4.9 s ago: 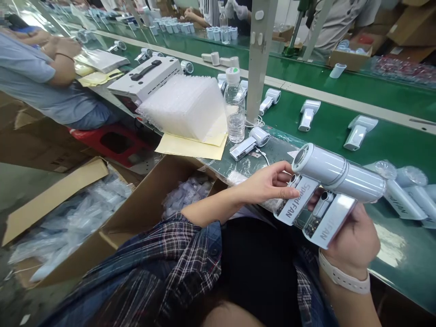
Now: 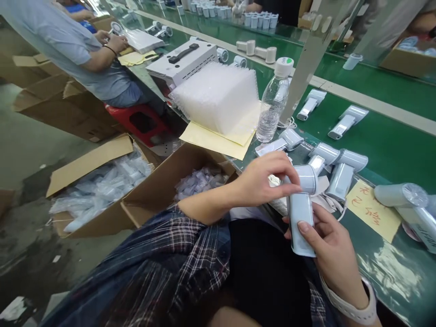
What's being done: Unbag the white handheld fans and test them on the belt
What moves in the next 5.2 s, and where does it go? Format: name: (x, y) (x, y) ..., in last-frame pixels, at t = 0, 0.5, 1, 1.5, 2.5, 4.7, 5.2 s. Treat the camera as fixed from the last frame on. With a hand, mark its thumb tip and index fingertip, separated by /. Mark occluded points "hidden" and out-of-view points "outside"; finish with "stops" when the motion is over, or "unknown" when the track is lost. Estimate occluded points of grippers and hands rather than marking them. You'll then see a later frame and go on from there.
white handheld fan: (301, 204) (302, 204) (301, 206) (355, 209) (344, 183) hidden hidden
bubble wrap bag: hidden (216, 94) (266, 135) (293, 142) (339, 136) hidden hidden
white handheld fan: hidden hidden hidden hidden hidden (377, 134) (369, 146)
white charging cable: (341, 213) (341, 213) (341, 213) (341, 213) (341, 213) (341, 213) (312, 208)
left hand: (303, 185)/(291, 181) (220, 111)/(218, 100) (280, 127)/(268, 126) (315, 171)/(318, 174) (321, 173)/(350, 164) (350, 119)/(358, 132) (354, 116)/(362, 148)
right hand: (295, 217)/(295, 201) (300, 216)/(297, 202) (302, 219)/(299, 204) (343, 220)/(345, 207) (353, 191)/(332, 198) (344, 160)/(356, 153) (325, 193)/(325, 195)

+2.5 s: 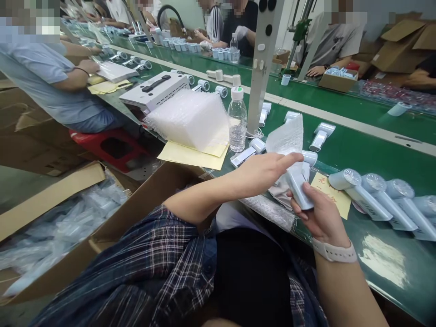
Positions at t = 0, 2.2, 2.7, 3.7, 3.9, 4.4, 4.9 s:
white handheld fan: hidden (294, 140) (295, 142) (291, 143) (285, 140) (290, 146) (290, 148)
white handheld fan: hidden (316, 136) (309, 146) (307, 139) (305, 139) (311, 141) (312, 146)
white charging cable: (304, 204) (304, 204) (284, 205) (283, 200) (285, 198) (284, 201) (277, 195)
left hand: (280, 172)/(298, 161) (294, 128)/(305, 136) (293, 125)/(307, 148) (270, 125)/(299, 152) (264, 119)/(292, 148) (268, 129)/(298, 158) (270, 129)/(293, 159)
right hand: (303, 182)/(294, 191) (299, 159)/(308, 153) (294, 189)/(295, 191) (291, 183)/(286, 193) (297, 183)/(292, 191) (300, 184)/(294, 194) (292, 182)/(290, 174)

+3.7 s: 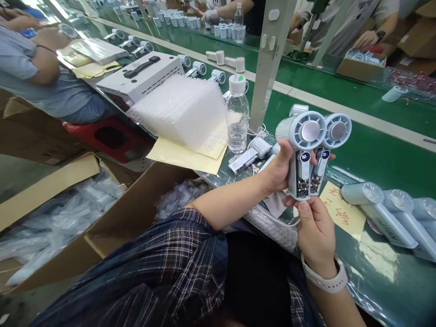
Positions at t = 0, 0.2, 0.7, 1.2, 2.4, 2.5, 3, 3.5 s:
white handheld fan: (305, 152) (297, 149) (305, 160) (304, 162) (331, 197) (328, 200) (325, 188) (343, 201)
white handheld fan: (327, 150) (325, 151) (335, 157) (336, 163) (356, 214) (350, 218) (339, 205) (373, 180)
white charging cable: (290, 223) (292, 220) (291, 224) (281, 210) hidden hidden hidden (289, 224)
grey wiping cloth: (276, 203) (276, 203) (276, 203) (276, 203) outside (371, 188) (368, 151) hidden
left hand: (279, 128)/(312, 162) (272, 120)/(306, 158) (277, 137)/(312, 173) (280, 138)/(305, 173) (315, 167)/(323, 217) (320, 170)/(323, 220) (318, 159)/(318, 204) (334, 208)/(335, 186)
right hand: (301, 202)/(293, 211) (307, 201)/(300, 209) (311, 203)/(302, 212) (299, 194)/(297, 183) outside/(395, 182) (357, 183)/(336, 160) (387, 141)/(350, 155) (329, 214)/(340, 200)

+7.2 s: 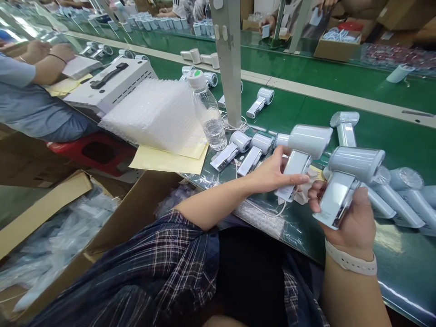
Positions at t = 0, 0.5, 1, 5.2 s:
right hand: (361, 183)/(325, 178) (355, 184)/(334, 175) (363, 187)/(331, 184) (422, 134)/(424, 138)

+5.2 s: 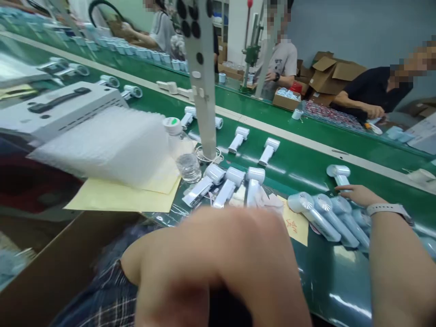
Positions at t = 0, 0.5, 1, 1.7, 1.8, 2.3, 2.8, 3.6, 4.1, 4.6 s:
white handheld fan: hidden (274, 152) (263, 173) (251, 181) (248, 180) (243, 181) (243, 186) (238, 186) (241, 193) (271, 189)
white handheld fan: hidden (289, 151) (278, 167) (268, 179) (266, 178) (262, 180) (263, 185) (260, 185) (264, 189) (319, 214)
white charging cable: hidden (240, 253) (240, 253) (246, 252) (242, 263) (237, 269) (245, 250) (247, 250) (252, 252) (253, 246)
right hand: (344, 170)/(346, 173) (263, 159)/(273, 161) (267, 193)/(275, 180) (256, 227)/(256, 229) (252, 229)/(253, 229) (250, 242)/(256, 250) (254, 230)/(252, 236) (259, 229)/(257, 239) (263, 229)/(259, 239) (290, 233)/(299, 215)

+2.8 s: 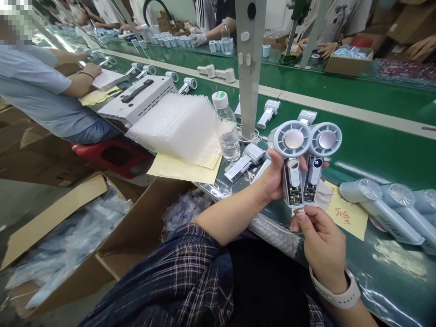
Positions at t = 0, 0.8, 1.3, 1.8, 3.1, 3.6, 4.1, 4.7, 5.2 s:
white handheld fan: (293, 161) (286, 161) (290, 168) (327, 167) (325, 180) (327, 179) (329, 179) (331, 181) (332, 183)
white handheld fan: (320, 160) (315, 161) (321, 164) (401, 203) (375, 215) (377, 212) (386, 213) (384, 216) (381, 215)
white charging cable: (286, 227) (288, 227) (294, 231) (295, 225) stops
left hand: (271, 147)/(302, 172) (259, 136)/(295, 169) (266, 150)/(304, 177) (323, 177)/(326, 185) (340, 200)/(329, 182) unknown
right hand: (299, 209)/(295, 215) (306, 209)/(300, 219) (311, 209)/(304, 219) (348, 219)/(363, 202) (362, 222)/(351, 213) (363, 221)/(351, 208) (372, 222)/(357, 212) (371, 224)/(354, 212) (369, 224)/(353, 213)

